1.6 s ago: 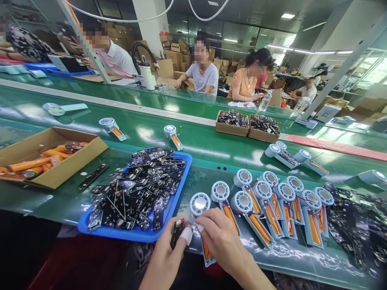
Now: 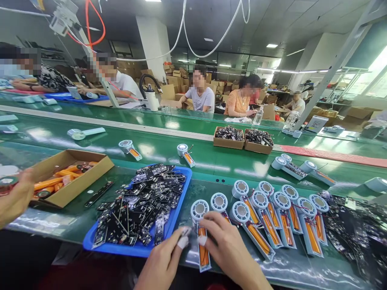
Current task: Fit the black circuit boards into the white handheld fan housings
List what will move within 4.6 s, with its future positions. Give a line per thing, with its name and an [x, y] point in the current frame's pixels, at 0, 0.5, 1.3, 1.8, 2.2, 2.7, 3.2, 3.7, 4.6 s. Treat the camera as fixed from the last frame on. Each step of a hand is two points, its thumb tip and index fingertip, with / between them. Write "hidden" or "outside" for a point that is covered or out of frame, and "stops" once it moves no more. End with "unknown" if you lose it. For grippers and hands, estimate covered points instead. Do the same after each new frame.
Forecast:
white handheld fan housing: [202, 231] [202, 231] [193, 234] [190, 232] [189, 231] [187, 235] [186, 234] [188, 236] [192, 234]
black circuit board: [183, 235] [177, 242] [181, 237] [179, 241] [178, 236] [175, 246] [174, 248] [174, 245] [179, 241]
left hand: [182, 241]/[191, 230] [176, 243]/[181, 230] [176, 251]/[186, 243] [183, 242]/[189, 241] [183, 246]/[186, 242] [180, 243]/[182, 232] [178, 246]/[185, 233] [179, 240]/[186, 230] [168, 258]/[193, 233]
right hand: [206, 234]/[197, 228] [204, 227]/[196, 230] [199, 214]/[193, 216] [193, 240]/[182, 241] [191, 242]/[183, 247] [192, 229]/[185, 234] [193, 228]/[187, 233] [196, 227]/[188, 224] [193, 224]/[189, 222]

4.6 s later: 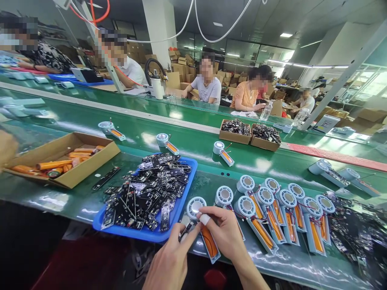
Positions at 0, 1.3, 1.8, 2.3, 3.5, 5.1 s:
white handheld fan housing: [203, 226] [202, 227] [203, 228] [202, 228] hidden [200, 219]
black circuit board: [185, 230] [179, 242] [174, 239] [214, 247] [207, 234] [209, 227]
left hand: [174, 245]/[199, 224] [183, 239]/[190, 227] [182, 236]/[191, 228] [188, 232]/[196, 224] unknown
right hand: [200, 216]/[195, 213] [203, 224]/[193, 222] [197, 226]/[189, 228] [199, 227]/[196, 224] [212, 234]/[211, 239] [213, 238]/[209, 215]

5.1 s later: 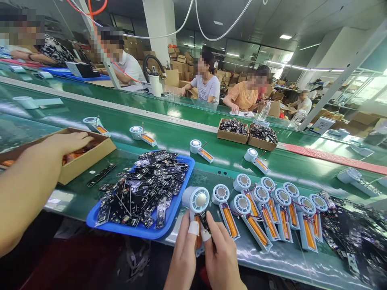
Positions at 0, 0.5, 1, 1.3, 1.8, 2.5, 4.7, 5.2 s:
white handheld fan housing: [196, 216] [197, 225] [201, 222] [194, 213] [196, 213] [198, 203] stops
black circuit board: [204, 224] [205, 231] [205, 225] [200, 238] [199, 231] [190, 211] stops
white handheld fan housing: [226, 209] [226, 209] [226, 209] [226, 209] [226, 209] [226, 209] [222, 221] [224, 219]
black circuit board: hidden hidden hidden hidden hidden hidden [197, 232] [199, 240]
left hand: [190, 221]/[189, 210] [193, 218]/[198, 211] [192, 218]/[198, 210] [193, 221]/[189, 210] unknown
right hand: [208, 234]/[205, 212] [211, 244]/[208, 222] [212, 238]/[210, 213] [201, 247]/[197, 211] [192, 252]/[200, 209] [212, 235]/[207, 211] [225, 239]/[214, 233] [227, 229]/[218, 226]

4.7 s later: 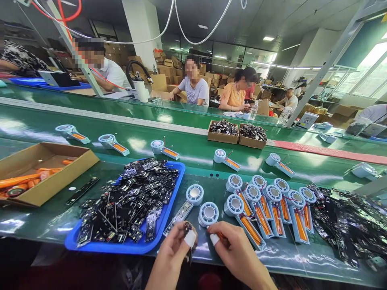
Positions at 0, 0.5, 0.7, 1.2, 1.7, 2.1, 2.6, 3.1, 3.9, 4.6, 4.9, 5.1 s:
white handheld fan housing: [213, 226] [216, 222] [215, 221] [215, 224] [213, 223] [212, 224] [208, 226] [208, 222] [207, 221] [206, 225] [207, 238] [207, 238]
black circuit board: [188, 240] [191, 248] [189, 242] [184, 229] [199, 238] [196, 239] [192, 238] [197, 237] [196, 235] [197, 235] [188, 237] [189, 239]
left hand: [192, 230]/[193, 229] [188, 248]/[186, 249] unknown
right hand: [218, 243]/[206, 239] [220, 233]/[211, 231] [220, 233]/[211, 231] [221, 232]/[213, 231] [220, 240]/[211, 241] [222, 243]/[213, 243] [214, 237]/[203, 239] [211, 234]/[199, 235] [203, 234]/[201, 241] [207, 236]/[198, 233] [223, 239]/[211, 233] [217, 251]/[204, 245]

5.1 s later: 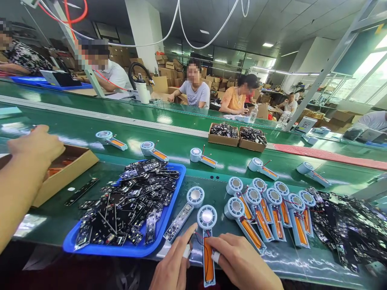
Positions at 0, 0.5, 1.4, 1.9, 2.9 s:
black circuit board: [190, 242] [184, 244] [194, 237] [192, 238] [188, 250]
left hand: [181, 251]/[195, 226] [175, 256]/[200, 238] [194, 241]/[197, 239] [189, 242]/[190, 230] [190, 250]/[198, 238]
right hand: [218, 254]/[205, 248] [213, 226]/[207, 219] [202, 242]/[192, 241] [210, 237]/[199, 236] [209, 237]/[202, 239]

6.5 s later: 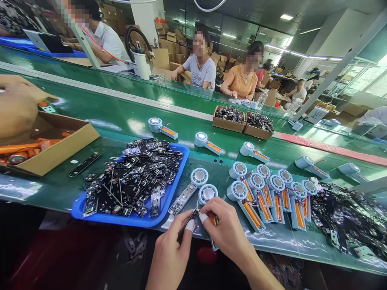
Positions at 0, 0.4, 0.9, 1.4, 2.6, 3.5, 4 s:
white handheld fan housing: [210, 213] [208, 201] [211, 215] [213, 216] [209, 214] [209, 210] [209, 208]
black circuit board: [189, 223] [196, 217] [194, 216] [205, 222] [226, 239] [216, 224] [217, 220]
left hand: [188, 224]/[194, 212] [190, 232]/[196, 216] [186, 224]/[203, 216] [192, 222]/[204, 212] [212, 222]/[212, 205] unknown
right hand: [207, 217]/[199, 217] [206, 215]/[199, 221] [208, 214]/[198, 217] [209, 211]/[204, 215] [221, 217]/[225, 214] [210, 226]/[219, 250] [215, 223]/[214, 222]

